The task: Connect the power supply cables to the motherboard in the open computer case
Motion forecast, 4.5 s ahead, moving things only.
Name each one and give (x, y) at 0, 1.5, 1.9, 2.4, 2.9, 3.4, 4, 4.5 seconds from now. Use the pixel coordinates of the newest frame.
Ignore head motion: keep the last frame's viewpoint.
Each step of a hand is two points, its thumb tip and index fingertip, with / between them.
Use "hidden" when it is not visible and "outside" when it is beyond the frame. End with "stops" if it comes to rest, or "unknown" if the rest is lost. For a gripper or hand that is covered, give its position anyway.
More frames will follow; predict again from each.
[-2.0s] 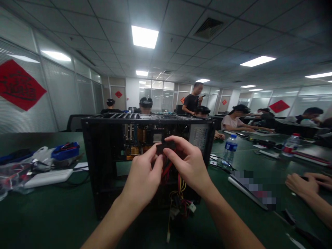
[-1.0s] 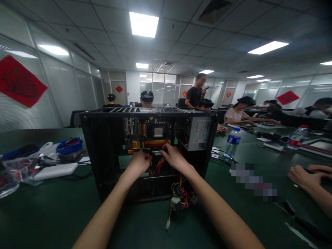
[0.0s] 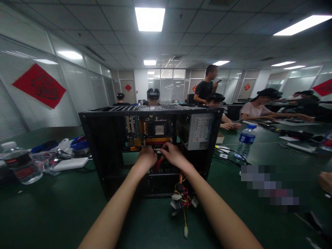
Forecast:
left hand: (155, 154)/(154, 156) (160, 158)/(158, 162) (159, 157)/(157, 161) (159, 156)/(156, 159) (159, 157)/(156, 159) (159, 157)/(156, 159) (160, 155)/(155, 160) (154, 151)/(153, 153)
right hand: (161, 150)/(162, 149) (165, 153)/(163, 154) (167, 153)/(165, 155) stops

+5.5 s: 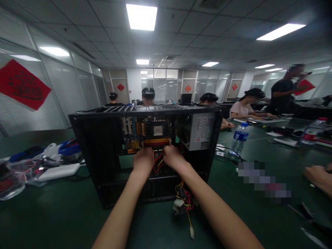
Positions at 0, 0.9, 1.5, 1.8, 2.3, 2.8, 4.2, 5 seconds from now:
multicolored power supply cable bundle: (181, 191) (183, 193) (181, 191) (182, 192) (184, 194) (185, 192) (176, 148) (158, 164)
left hand: (153, 152)/(151, 154) (155, 158)/(156, 157) (154, 158)/(154, 156) (162, 158)/(160, 162) (158, 149)/(162, 157) (179, 163)/(179, 167) (156, 139)/(165, 131) (162, 154)/(162, 139)
right hand: (166, 154)/(164, 155) (157, 154)/(157, 154) (157, 153)/(158, 153) (167, 160)/(170, 158) (159, 159)/(161, 161) (178, 168)/(181, 165) (172, 146)/(167, 138) (166, 164)/(158, 158)

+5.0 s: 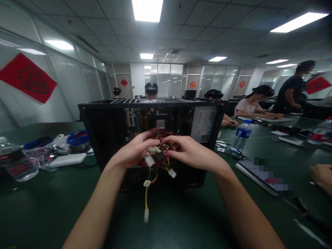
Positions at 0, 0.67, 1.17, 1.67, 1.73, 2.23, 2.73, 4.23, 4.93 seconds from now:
multicolored power supply cable bundle: (160, 154) (173, 154) (179, 154) (181, 149) (182, 148) (184, 149) (182, 148) (178, 147) (177, 152)
left hand: (163, 143)/(164, 131) (164, 139)/(167, 131) (159, 133)/(166, 128) (165, 160)/(166, 158) (166, 167)/(165, 172) (158, 147)/(161, 152) (172, 145)/(174, 151) (172, 143)/(177, 140) (173, 140)/(170, 151)
right hand: (167, 154)/(160, 148) (174, 163)/(163, 150) (172, 163)/(169, 158) (177, 157)/(177, 154) (178, 158)/(178, 156) (177, 163)/(171, 151) (167, 161)/(164, 147) (191, 139)/(179, 118) (186, 164)/(189, 155)

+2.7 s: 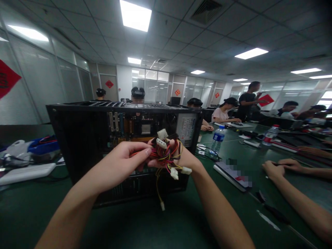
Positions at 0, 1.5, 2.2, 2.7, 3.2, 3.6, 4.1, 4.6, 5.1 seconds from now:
multicolored power supply cable bundle: (166, 154) (162, 153) (161, 158) (161, 158) (160, 161) (159, 164) (159, 165) (166, 162) (168, 172)
left hand: (157, 151)/(159, 157) (156, 149)/(161, 146) (158, 147)/(154, 157) (158, 147)/(154, 159) (158, 147)/(155, 150) (159, 155)/(162, 145) (159, 160)/(164, 156) (164, 163)/(162, 160) (166, 170)/(166, 166)
right hand: (151, 168)/(148, 154) (174, 145)/(164, 125) (170, 170)/(173, 161) (169, 158)/(171, 160) (165, 155)/(162, 158) (163, 148)/(160, 150) (169, 150)/(168, 153) (174, 148)/(174, 151) (171, 165)/(166, 168)

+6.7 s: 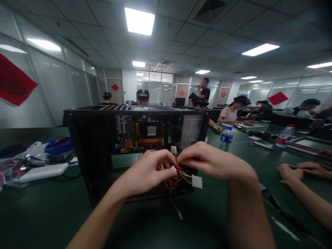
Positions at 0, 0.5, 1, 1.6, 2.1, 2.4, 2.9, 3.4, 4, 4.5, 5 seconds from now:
multicolored power supply cable bundle: (178, 174) (176, 168) (174, 169) (176, 170) (170, 167) (167, 167) (166, 164) (166, 164) (167, 164) (173, 165) (174, 167)
left hand: (179, 172)/(178, 168) (176, 165)/(176, 160) (174, 159)/(171, 158) (175, 174)/(175, 161) (170, 155)/(170, 162) (166, 147)/(166, 155) (166, 146)/(170, 144) (165, 147)/(169, 141) (167, 148)/(167, 133) (170, 154)/(172, 139) (170, 157)/(181, 146)
right hand: (181, 163)/(178, 170) (183, 157)/(180, 161) (176, 156)/(179, 159) (190, 140)/(191, 138) (179, 151)/(178, 150) (176, 154)/(174, 155) (172, 151)/(175, 153) (178, 165)/(173, 166) (177, 154)/(172, 160) (174, 138)/(174, 139) (185, 130)/(186, 130)

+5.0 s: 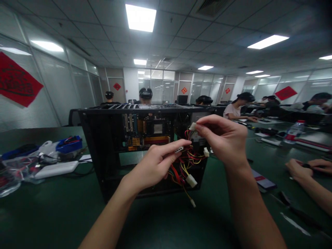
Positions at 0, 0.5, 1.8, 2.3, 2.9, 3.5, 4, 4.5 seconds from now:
multicolored power supply cable bundle: (185, 163) (187, 171) (179, 165) (176, 164) (176, 162) (180, 184) stops
left hand: (181, 153)/(191, 143) (172, 138)/(175, 137) (174, 147)/(177, 136) (173, 142)/(172, 132) (166, 135)/(166, 135) (153, 149)/(154, 157) (154, 152)/(153, 156) (157, 150)/(153, 154)
right hand: (195, 127)/(196, 127) (208, 158)/(200, 154) (181, 145)/(181, 135) (177, 143)/(177, 132) (169, 136)/(170, 128) (162, 148)/(163, 144) (161, 151)/(164, 151) (160, 151)/(163, 152)

